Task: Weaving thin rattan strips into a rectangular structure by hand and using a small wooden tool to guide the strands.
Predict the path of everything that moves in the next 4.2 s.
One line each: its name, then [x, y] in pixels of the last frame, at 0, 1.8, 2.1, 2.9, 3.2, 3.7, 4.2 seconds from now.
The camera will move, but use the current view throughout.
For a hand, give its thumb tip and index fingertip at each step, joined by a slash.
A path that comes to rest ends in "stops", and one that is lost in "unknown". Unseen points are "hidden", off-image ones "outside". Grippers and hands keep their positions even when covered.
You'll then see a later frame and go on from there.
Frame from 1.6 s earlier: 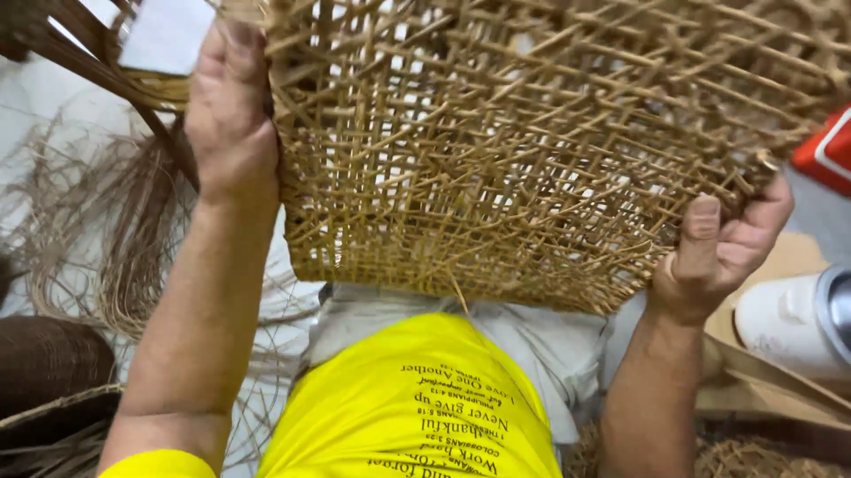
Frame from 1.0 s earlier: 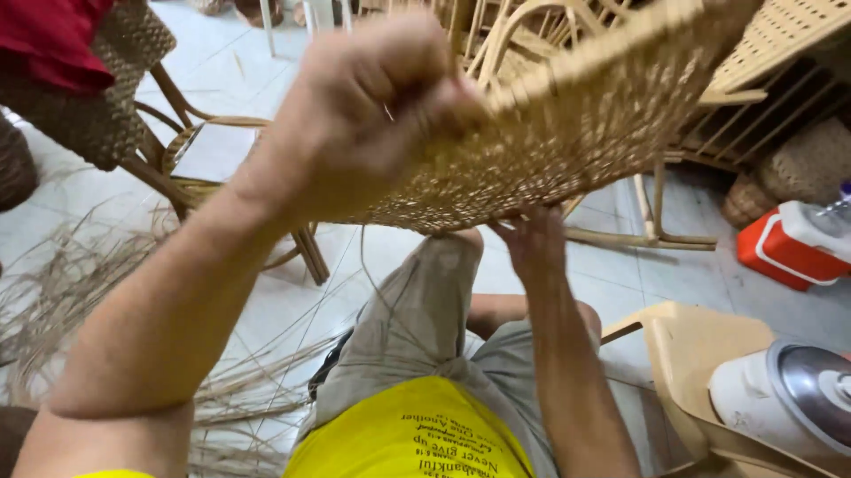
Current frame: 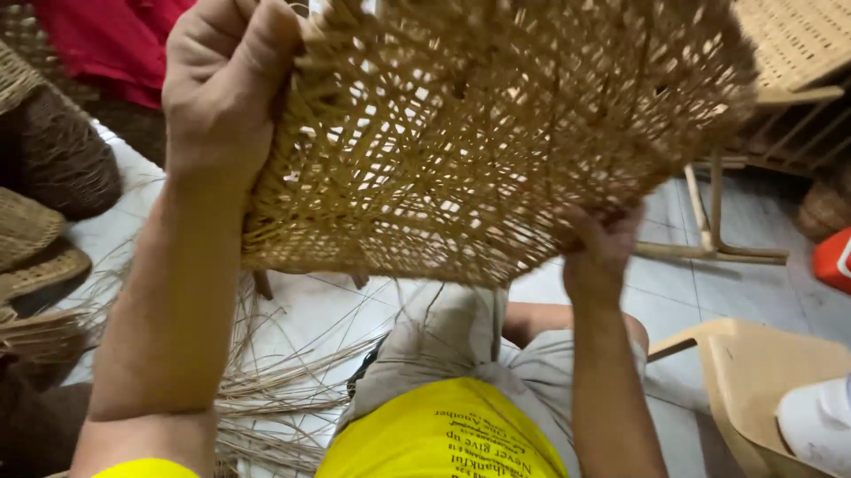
rectangular woven rattan panel: [479, 133] [434, 197] [491, 135] [473, 275] stops
thin rattan strip: hidden hidden hidden [611, 405] [592, 327] [556, 425] hidden
left hand: [277, 20]/[303, 43] [245, 111]/[253, 116] [462, 106]/[426, 130] [545, 329]/[528, 330] [542, 307]/[525, 316] [523, 340]/[511, 339] [493, 342]/[482, 343]
right hand: [567, 212]/[612, 197] [589, 196]/[597, 174] [526, 177]/[542, 190] [625, 235]/[572, 194] [605, 257]/[555, 243] [574, 309]/[565, 287] [566, 346]/[561, 320]

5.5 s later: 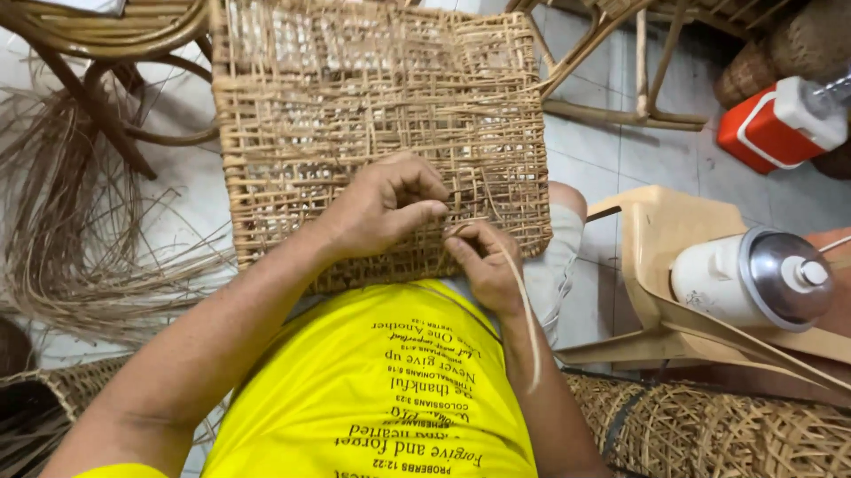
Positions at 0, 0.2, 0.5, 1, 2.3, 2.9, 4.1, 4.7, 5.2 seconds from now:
thin rattan strip: [523, 292] [492, 277] [448, 254] [419, 162] [417, 171] [417, 171] [409, 165] [403, 157] [453, 154]
left hand: [441, 218]/[439, 211] [423, 249]/[422, 239] [398, 268]/[412, 254] [348, 283]/[363, 257] [374, 271]/[395, 214] [417, 219]/[407, 118] [304, 249]/[230, 130] [309, 254]/[337, 222] [400, 281]/[411, 268]
right hand: [451, 240]/[448, 240] [449, 234]/[447, 232] [426, 221]/[428, 222] [422, 211]/[420, 207] [420, 209]/[416, 205] [418, 211]/[418, 206] [414, 206]/[417, 209] [417, 212]/[415, 208] [432, 202]/[434, 202]

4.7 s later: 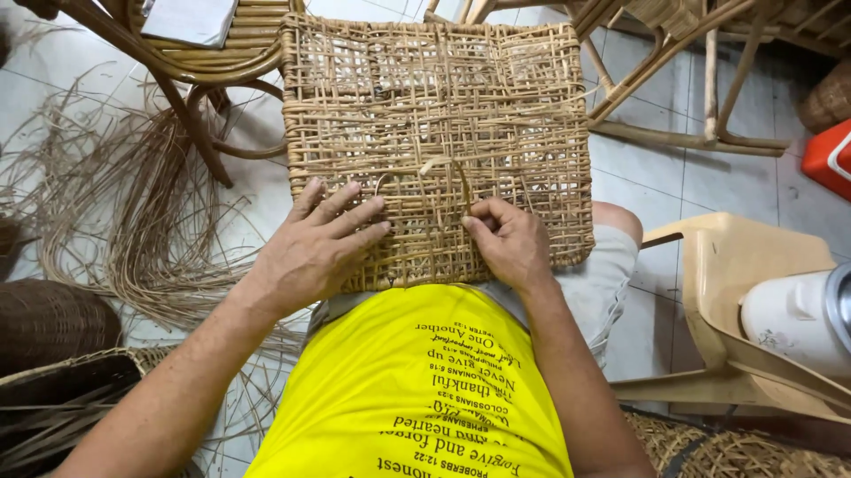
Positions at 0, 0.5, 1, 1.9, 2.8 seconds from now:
thin rattan strip: [459, 170] [507, 169] [494, 173] [540, 152] [469, 146]
left hand: [366, 254]/[394, 226] [450, 284]/[460, 273] [453, 278]/[460, 267] [458, 280]/[470, 259] [460, 292]/[463, 272]
right hand: [469, 222]/[467, 218] [484, 213]/[486, 213] [478, 206]/[478, 203] [513, 182]/[520, 186] [464, 141]/[465, 145]

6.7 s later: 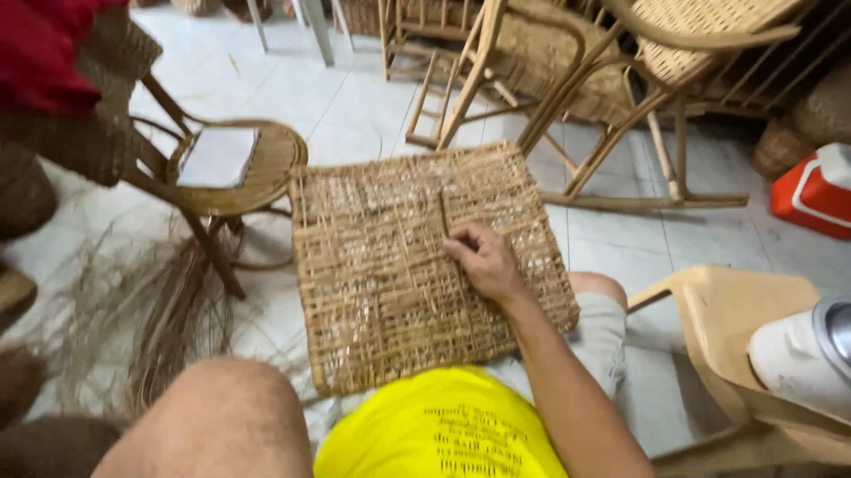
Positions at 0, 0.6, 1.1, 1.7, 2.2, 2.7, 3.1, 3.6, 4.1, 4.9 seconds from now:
thin rattan strip: [448, 239] [461, 250] [467, 254] [469, 248] [468, 243] [468, 245] [469, 248] [473, 249] [484, 260] [487, 255]
right hand: [443, 241]/[444, 241] [458, 252]/[459, 255] [460, 248]/[461, 246] [466, 245]/[466, 242] [460, 241]/[462, 237] [462, 241]/[463, 238] [459, 241]/[460, 238] [465, 243]/[466, 241] [477, 252]/[478, 250] [480, 244]/[482, 242]

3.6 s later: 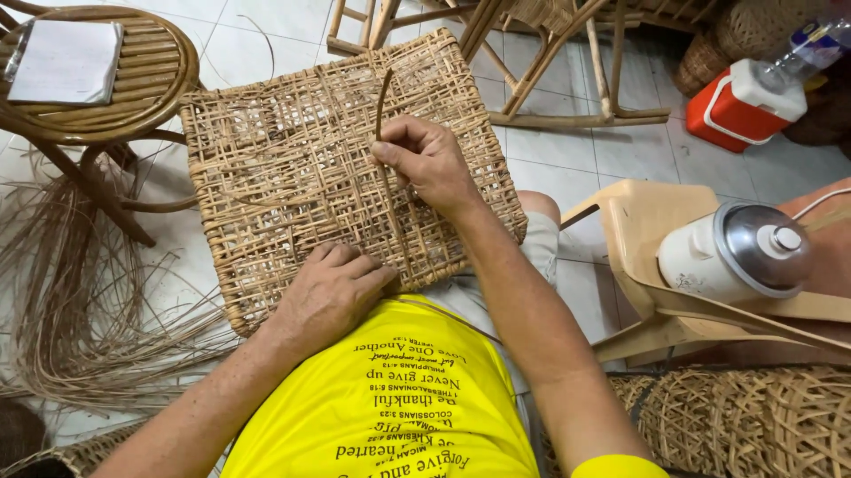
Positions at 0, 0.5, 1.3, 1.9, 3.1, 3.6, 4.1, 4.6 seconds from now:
thin rattan strip: [380, 153] [392, 163] [396, 159] [399, 157] [402, 158] [406, 154] [408, 150] [420, 153]
left hand: [387, 290]/[392, 275] [387, 292]/[393, 270] [385, 296]/[393, 277] [391, 299]/[394, 286] [385, 295]/[392, 270] [397, 285]/[391, 272] [402, 272]/[393, 268] [398, 267]/[389, 269]
right hand: [371, 146]/[372, 144] [383, 155]/[384, 152] [388, 146]/[390, 144] [393, 145]/[395, 142] [396, 147]/[396, 144] [402, 146]/[402, 144] [405, 138]/[403, 136] [412, 147]/[422, 117]

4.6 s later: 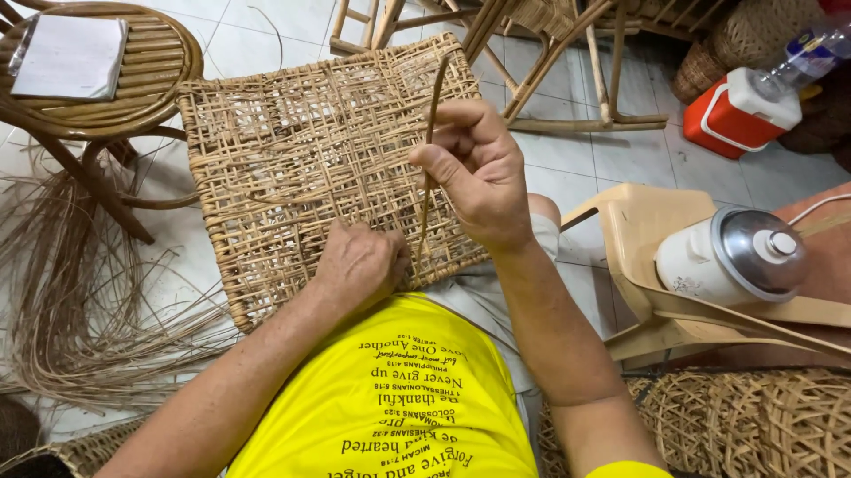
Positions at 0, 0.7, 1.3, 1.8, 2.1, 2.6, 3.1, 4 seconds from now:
thin rattan strip: [428, 153] [439, 190] [479, 246] [481, 282] [468, 298] [460, 310] stops
left hand: [401, 266]/[391, 268] [398, 269]/[389, 268] [393, 279]/[391, 267] [393, 283]/[395, 265] [395, 286]/[390, 273] stops
right hand: [421, 146]/[431, 117] [437, 203]/[432, 179] [452, 236]/[440, 227] [451, 271]/[438, 268] [441, 281]/[428, 279] [437, 297]/[424, 292] stops

